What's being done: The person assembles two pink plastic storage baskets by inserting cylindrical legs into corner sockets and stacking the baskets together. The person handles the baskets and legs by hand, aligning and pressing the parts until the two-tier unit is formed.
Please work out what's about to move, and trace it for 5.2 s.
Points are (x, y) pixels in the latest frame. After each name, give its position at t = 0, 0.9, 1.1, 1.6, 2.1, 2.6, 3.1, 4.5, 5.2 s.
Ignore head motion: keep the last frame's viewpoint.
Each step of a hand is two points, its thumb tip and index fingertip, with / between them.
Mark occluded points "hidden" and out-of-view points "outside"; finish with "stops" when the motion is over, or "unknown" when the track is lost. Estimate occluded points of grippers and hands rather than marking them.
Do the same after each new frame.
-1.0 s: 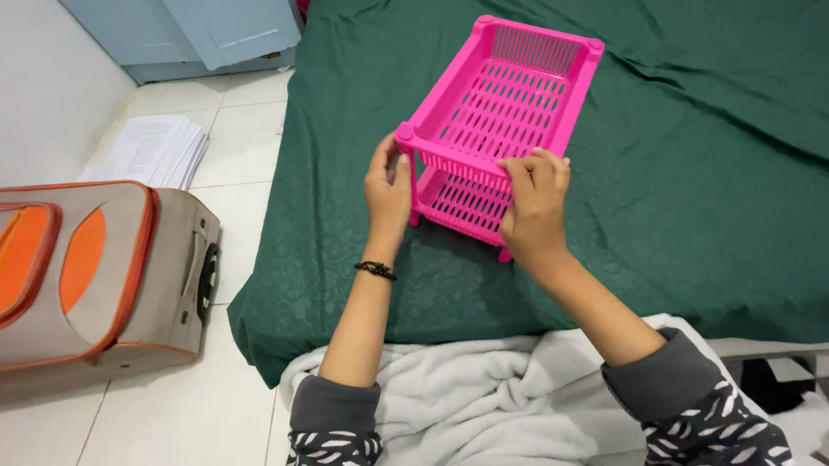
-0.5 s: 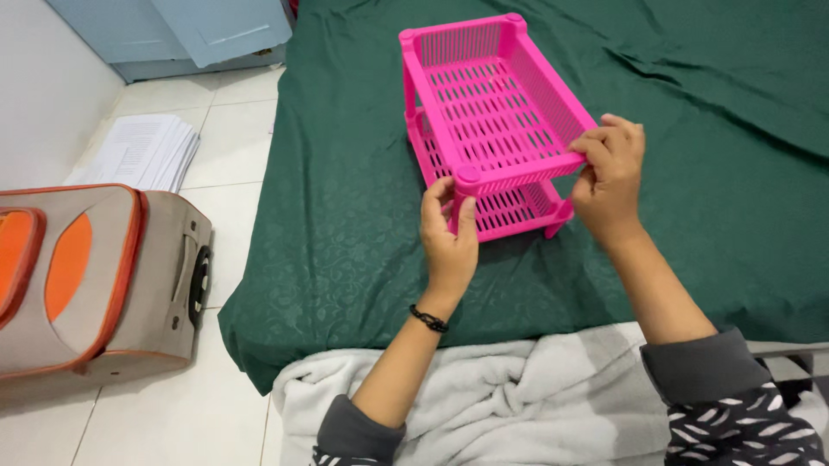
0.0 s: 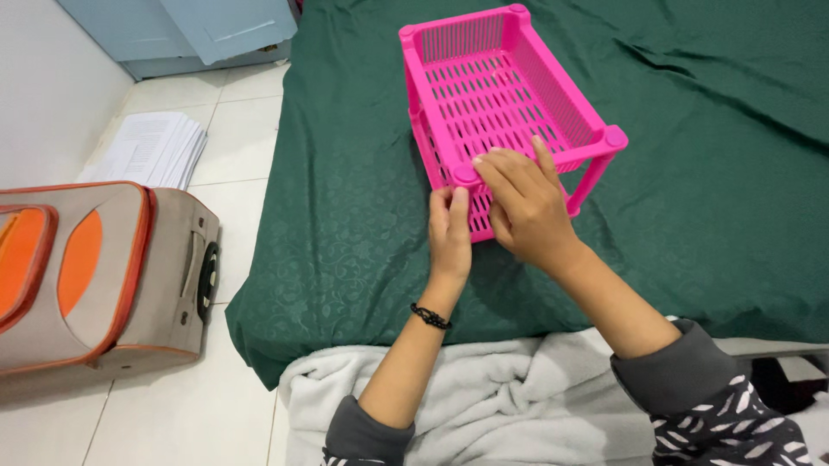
pink two-tier plastic basket rack: (499, 119) (503, 123) (501, 125) (506, 130) (516, 134) (549, 149) (544, 161) (525, 131) (523, 131)
left hand: (459, 190)/(466, 189) (456, 185)/(483, 195) (454, 189)/(481, 192) (414, 208)/(446, 203) (375, 200)/(400, 198) (397, 184)/(412, 182) (398, 164)/(418, 160) (398, 162)/(433, 168) (402, 171)/(418, 173)
right hand: (498, 194)/(478, 161) (493, 205)/(477, 175) (475, 214)/(477, 181) (449, 204)/(472, 178) (532, 202)/(553, 169) (657, 189)/(661, 175) (669, 198)/(669, 184) (455, 184)/(448, 155) (455, 195)/(444, 167)

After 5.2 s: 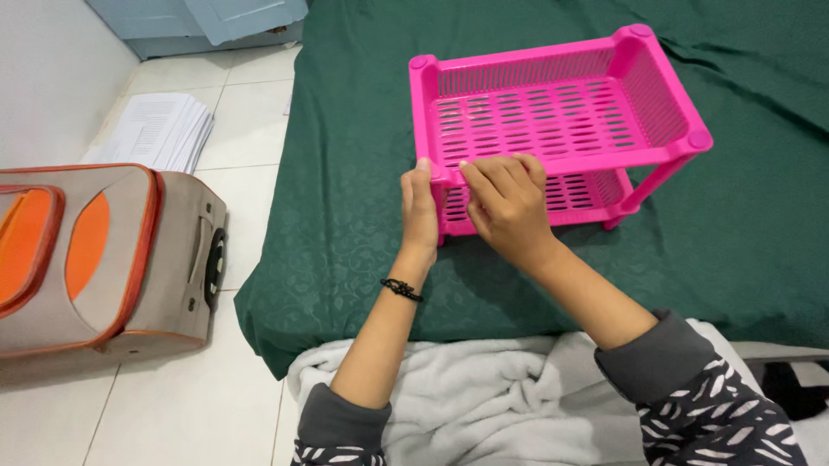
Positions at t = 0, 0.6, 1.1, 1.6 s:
pink two-tier plastic basket rack: (547, 129) (546, 131) (539, 130) (576, 100)
left hand: (419, 167)/(434, 170) (406, 170)/(421, 167) (444, 220)/(427, 195) (471, 188)/(456, 168)
right hand: (474, 194)/(464, 166) (513, 194)/(509, 157) (643, 201)/(669, 166) (655, 178)/(669, 157)

